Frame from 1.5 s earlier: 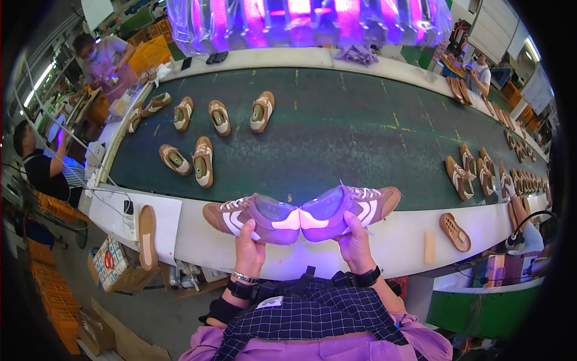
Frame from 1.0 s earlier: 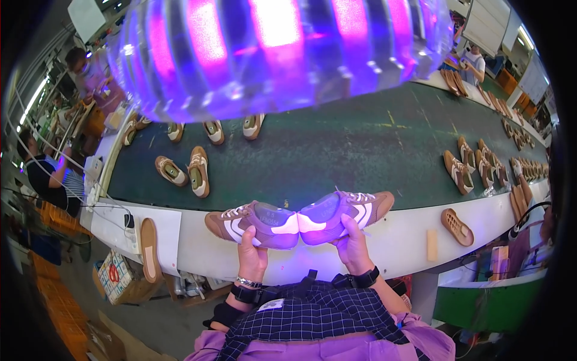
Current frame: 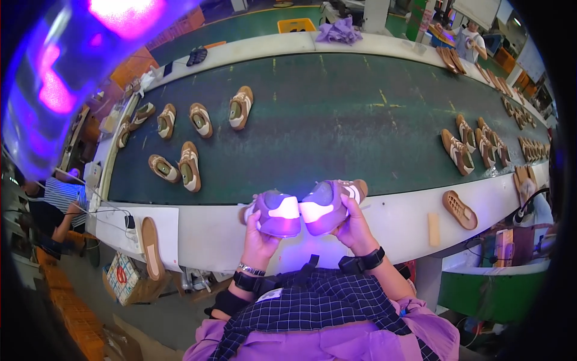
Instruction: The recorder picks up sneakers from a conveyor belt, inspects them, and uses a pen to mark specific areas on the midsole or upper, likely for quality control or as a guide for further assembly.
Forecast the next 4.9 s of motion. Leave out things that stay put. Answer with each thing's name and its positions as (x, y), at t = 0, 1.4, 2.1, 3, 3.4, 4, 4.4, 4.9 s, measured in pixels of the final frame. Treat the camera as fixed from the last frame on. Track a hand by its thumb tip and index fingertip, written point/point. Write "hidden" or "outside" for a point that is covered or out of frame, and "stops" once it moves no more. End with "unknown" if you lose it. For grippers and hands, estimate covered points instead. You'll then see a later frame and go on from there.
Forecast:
brown sneaker with white stripes: (272, 215) (296, 215) (295, 213) (315, 234) (318, 234) (324, 232) (330, 231) (336, 229)
brown sneaker with white stripes: (332, 205) (392, 197) stops
thin marking pen: hidden (315, 244) (322, 223) (374, 193) (374, 191) (380, 193) (385, 191) (395, 195)
left hand: (258, 210)/(268, 201) (294, 233)/(287, 192) (299, 234)/(286, 191) (316, 246)/(317, 214) (319, 247)/(320, 214) (324, 244)/(325, 212) (330, 243)/(333, 209) (334, 241)/(339, 210)
right hand: (344, 196)/(331, 193) (301, 233)/(304, 194) (305, 229)/(304, 195) (348, 207)/(338, 209) (351, 206)/(340, 213) (355, 207)/(346, 213) (361, 204)/(352, 210) (370, 206)/(361, 213)

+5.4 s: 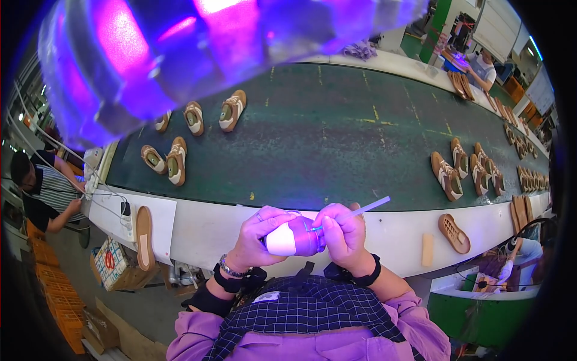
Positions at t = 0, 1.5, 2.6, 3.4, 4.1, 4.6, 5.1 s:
brown sneaker with white stripes: (292, 235) (305, 236) (316, 236) (323, 241) (328, 242) (328, 243) (290, 242)
brown sneaker with white stripes: (356, 211) (356, 211) (356, 211) (356, 211) (356, 211) (356, 211) (370, 243)
thin marking pen: (352, 212) (371, 223) (381, 232) (390, 216) (391, 217) (387, 215) hidden
left hand: (290, 248)/(296, 216) (310, 251)/(309, 219) (319, 254)/(319, 220) (323, 260)/(328, 226) (329, 261)/(335, 228) (326, 259)/(333, 228) (286, 253)/(289, 240)
right hand: (326, 220)/(316, 225) (343, 226)/(334, 231) (353, 234)/(345, 234) (370, 222)/(361, 228) (370, 222)/(360, 231) (370, 225)/(361, 231) (373, 252)/(382, 239)

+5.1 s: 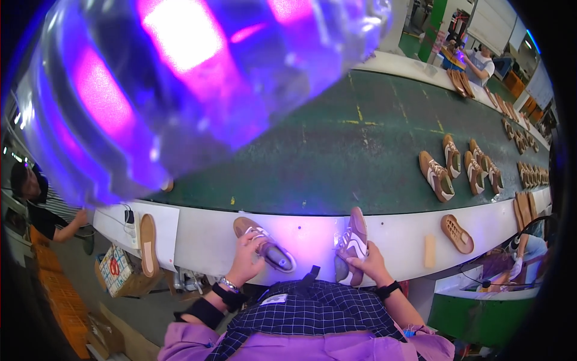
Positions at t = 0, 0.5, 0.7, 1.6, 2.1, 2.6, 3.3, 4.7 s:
brown sneaker with white stripes: (265, 245) (264, 242) (264, 239) (259, 211) (259, 212) (258, 213) (259, 216) hidden
brown sneaker with white stripes: (352, 246) (296, 240) (290, 240) (351, 205) (349, 206) (347, 208) (337, 206) (200, 117)
left hand: (261, 256)/(264, 244) (251, 245)/(256, 246) (249, 239)/(254, 238) (252, 214)/(253, 201) (253, 215)/(253, 203) (251, 216)/(252, 204) (243, 219)/(247, 206) (231, 217)/(233, 217)
right hand: (353, 256)/(365, 243) (301, 239)/(294, 231) (294, 238)/(284, 235) (359, 208)/(350, 195) (356, 209)/(348, 199) (353, 210)/(345, 200) (345, 209)/(334, 197) (335, 199)/(334, 201)

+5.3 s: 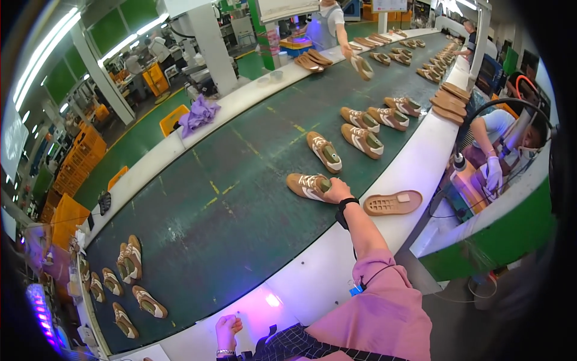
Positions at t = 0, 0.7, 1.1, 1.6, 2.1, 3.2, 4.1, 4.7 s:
brown sneaker with white stripes: (312, 188) (250, 280) (227, 285) (224, 285) (214, 307) (189, 353) (169, 358) (168, 345)
brown sneaker with white stripes: (324, 152) (324, 152) (320, 151) (312, 173) (241, 274) (222, 327) (214, 304) (221, 303)
left hand: (233, 317)/(235, 316) (231, 288)/(247, 281) (220, 286)/(233, 282) (228, 282)/(240, 278) (218, 295)/(230, 290) (189, 320)/(201, 304) (171, 348)/(166, 321) (175, 337)/(179, 321)
right hand: (328, 192)/(333, 184) (282, 272)/(280, 266) (323, 159)/(333, 150) (322, 186)/(327, 182) (268, 291)/(261, 283) (241, 327)/(226, 324) (229, 308)/(215, 295) (230, 303)/(223, 292)

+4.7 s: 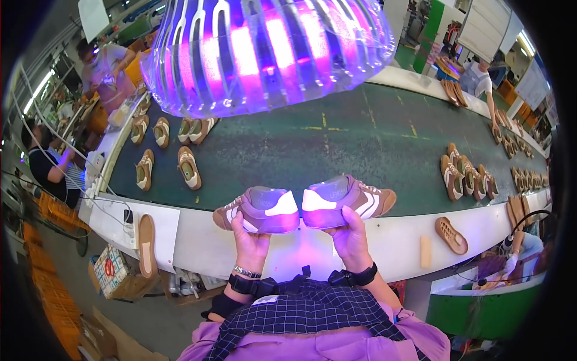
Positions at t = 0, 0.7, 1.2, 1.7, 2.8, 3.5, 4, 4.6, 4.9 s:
brown sneaker with white stripes: (257, 210) (260, 210) (271, 232) (271, 232) hidden (209, 154) stops
brown sneaker with white stripes: (348, 201) (346, 204) (352, 220) (336, 221) hidden (238, 119) stops
brown sneaker with white stripes: (451, 177) (451, 177) (451, 177) (451, 177) (451, 177) (451, 177) (434, 177) (330, 191) (328, 191)
left hand: (238, 211)/(249, 199) (241, 207)/(253, 197) (241, 210)/(248, 199) (251, 222)/(268, 215) (221, 213)/(228, 215) (280, 208)/(283, 212) (292, 202)/(297, 208) (319, 183)/(320, 189) (324, 181)/(323, 187)
right hand: (347, 207)/(336, 197) (344, 206)/(334, 197) (344, 211)/(339, 202) (349, 217)/(331, 213) (266, 130)/(267, 127) (432, 193)/(437, 195) (427, 187)/(433, 192) (401, 170)/(404, 167) (443, 166)/(450, 165)

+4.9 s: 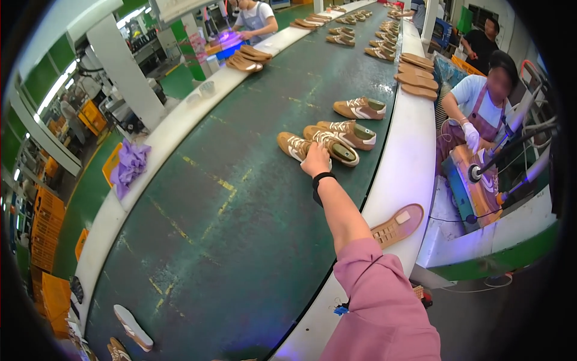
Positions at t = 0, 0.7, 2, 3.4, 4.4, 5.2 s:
brown sneaker with white stripes: (298, 148) (298, 177) outside stops
brown sneaker with white stripes: (331, 145) (331, 145) (317, 169) outside stops
left hand: (229, 345)/(236, 337) (245, 347)/(249, 338) (257, 355)/(257, 348) outside outside outside
right hand: (306, 160)/(312, 149) (297, 192)/(308, 177) (324, 182)/(330, 167) outside outside outside/(202, 356)

